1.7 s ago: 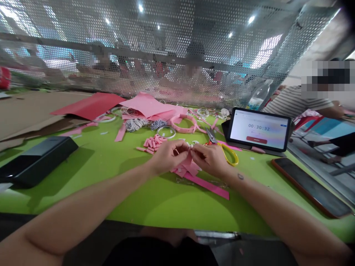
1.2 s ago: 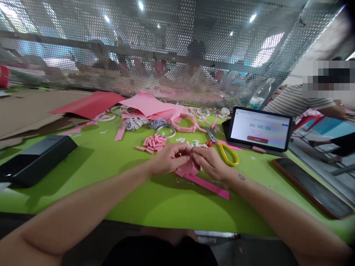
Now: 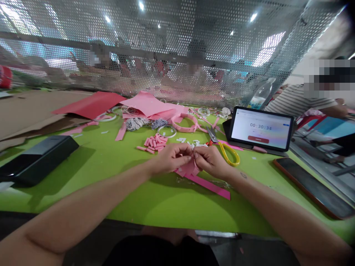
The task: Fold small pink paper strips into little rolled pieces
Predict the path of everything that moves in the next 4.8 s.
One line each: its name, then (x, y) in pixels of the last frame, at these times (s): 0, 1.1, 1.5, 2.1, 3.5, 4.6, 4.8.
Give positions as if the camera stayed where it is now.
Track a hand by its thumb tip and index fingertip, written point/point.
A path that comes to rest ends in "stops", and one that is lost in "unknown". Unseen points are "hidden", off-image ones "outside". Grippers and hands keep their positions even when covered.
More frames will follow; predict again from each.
small pink paper strip: (191, 162) (188, 144) stops
left hand: (193, 159)/(193, 161) (189, 148)/(191, 144) (189, 148)/(192, 147) (190, 149)/(194, 150) (191, 147)/(193, 149) (188, 147)/(192, 154) (188, 147)/(191, 155)
right hand: (196, 158)/(199, 166) (193, 156)/(191, 150) (195, 159)/(191, 150) (193, 153)/(191, 151) (194, 154)/(190, 147) (191, 153)/(194, 151) (191, 153)/(194, 152)

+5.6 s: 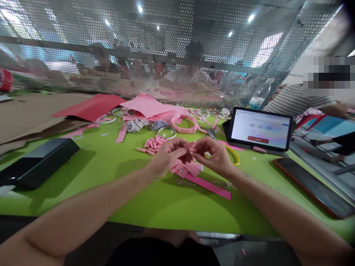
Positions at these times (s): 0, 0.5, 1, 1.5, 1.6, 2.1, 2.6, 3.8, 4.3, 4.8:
small pink paper strip: (190, 147) (190, 147) (191, 147) (194, 147) (195, 146) (196, 150) (194, 150) (194, 151) (194, 156) (194, 158)
left hand: (190, 150)/(193, 149) (190, 150)/(195, 151) (191, 150)/(197, 152) (193, 152)/(199, 154) (192, 148)/(199, 150) (192, 150)/(196, 156) (193, 152)/(196, 152) (192, 155)/(197, 155) (193, 156)/(195, 161) (196, 160)/(199, 160)
right hand: (193, 156)/(194, 150) (193, 154)/(193, 149) (194, 153)/(196, 149) (194, 153)/(192, 143) (194, 152)/(190, 141) (194, 155)/(191, 145) (193, 156)/(189, 147) (194, 157)/(190, 150) (193, 160)/(189, 158) (192, 164)/(190, 157)

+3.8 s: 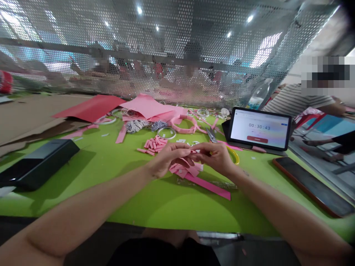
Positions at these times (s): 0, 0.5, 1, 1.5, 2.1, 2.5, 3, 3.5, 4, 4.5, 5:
small pink paper strip: (193, 151) (194, 156) (193, 158) (193, 162) (191, 162) (190, 157) hidden hidden hidden hidden hidden
left hand: (191, 155)/(197, 155) (193, 156)/(194, 161) (195, 160)/(198, 160) (191, 165)/(197, 170) (190, 164)/(193, 173) (186, 158)/(191, 164) (152, 140)/(157, 137) (183, 165)/(185, 165) (188, 162)/(190, 165) (191, 159)/(191, 159) (192, 153)/(191, 156)
right hand: (193, 157)/(189, 151) (193, 160)/(188, 158) (192, 164)/(189, 158) (194, 166)/(191, 169) (193, 169)/(190, 171) (192, 165)/(183, 155) (196, 152)/(194, 151) (195, 171)/(196, 164) (199, 163)/(199, 166) (194, 156)/(195, 159) (194, 149)/(197, 151)

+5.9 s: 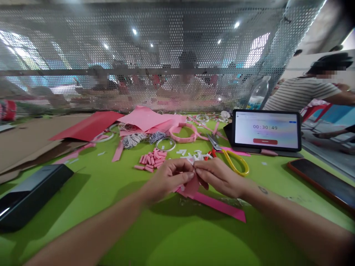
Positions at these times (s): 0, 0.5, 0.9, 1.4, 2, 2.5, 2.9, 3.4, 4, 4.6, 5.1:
small pink paper strip: (192, 184) (192, 183) (192, 184) (193, 184) (194, 185) (193, 185) (193, 185) (193, 186) (194, 186) (187, 170) (186, 165)
left hand: (195, 176)/(194, 179) (194, 177)/(193, 178) (195, 177)/(193, 180) (195, 180)/(196, 182) (196, 183)/(195, 184) (196, 185)/(195, 186) (196, 183)/(195, 185) (195, 185)/(195, 187) (195, 182)/(194, 183) (187, 165)/(187, 168) (187, 161)/(185, 159)
right hand: (197, 173)/(205, 185) (197, 174)/(204, 184) (197, 174)/(205, 184) (199, 178)/(206, 182) (199, 178)/(208, 184) (199, 180)/(207, 184) (199, 180)/(207, 184) (198, 179)/(208, 183) (199, 177)/(207, 185) (208, 156)/(214, 165) (205, 161)/(214, 167)

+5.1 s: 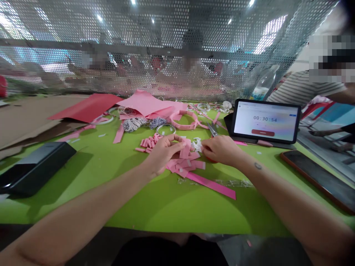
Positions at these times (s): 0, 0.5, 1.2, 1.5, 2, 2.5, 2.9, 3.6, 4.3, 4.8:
small pink paper strip: (185, 149) (186, 148) (188, 146) (190, 147) (189, 146) (189, 146) (189, 146) (189, 147) (192, 148) (193, 146)
left hand: (187, 144)/(185, 143) (188, 149)/(189, 142) (190, 148)/(194, 144) (189, 148)/(193, 143) (188, 148)/(192, 146) (187, 148)/(193, 144) (188, 149)/(194, 146) (189, 148)/(195, 147) stops
right hand: (204, 147)/(212, 153) (201, 145)/(205, 146) (195, 152)/(194, 152) (194, 151)/(196, 152) (194, 154)/(189, 148) (192, 154)/(189, 147) (193, 154)/(190, 150) (193, 154)/(190, 148) (194, 154)/(194, 150) (195, 148)/(190, 141)

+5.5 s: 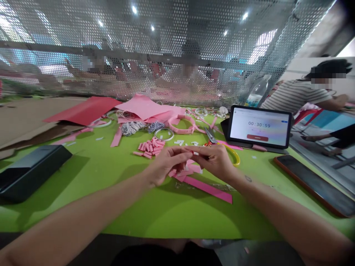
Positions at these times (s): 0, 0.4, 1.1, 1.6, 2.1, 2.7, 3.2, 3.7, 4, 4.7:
small pink paper strip: (192, 153) (190, 152) (191, 155) (183, 149) hidden hidden hidden hidden hidden hidden
left hand: (191, 157)/(192, 156) (189, 154)/(190, 160) (191, 156)/(191, 162) (184, 148)/(184, 153) (148, 143)/(154, 140) (187, 164)/(188, 166) (187, 156)/(190, 156) (187, 156)/(190, 156) (189, 159)/(192, 159) (188, 162)/(191, 163)
right hand: (192, 157)/(185, 148) (191, 156)/(186, 148) (190, 160)/(184, 151) (198, 147)/(191, 138) (188, 164)/(190, 159) (189, 164)/(190, 162) (189, 152)/(191, 156) (191, 152)/(193, 150) (191, 155)/(196, 154) (192, 159)/(196, 163)

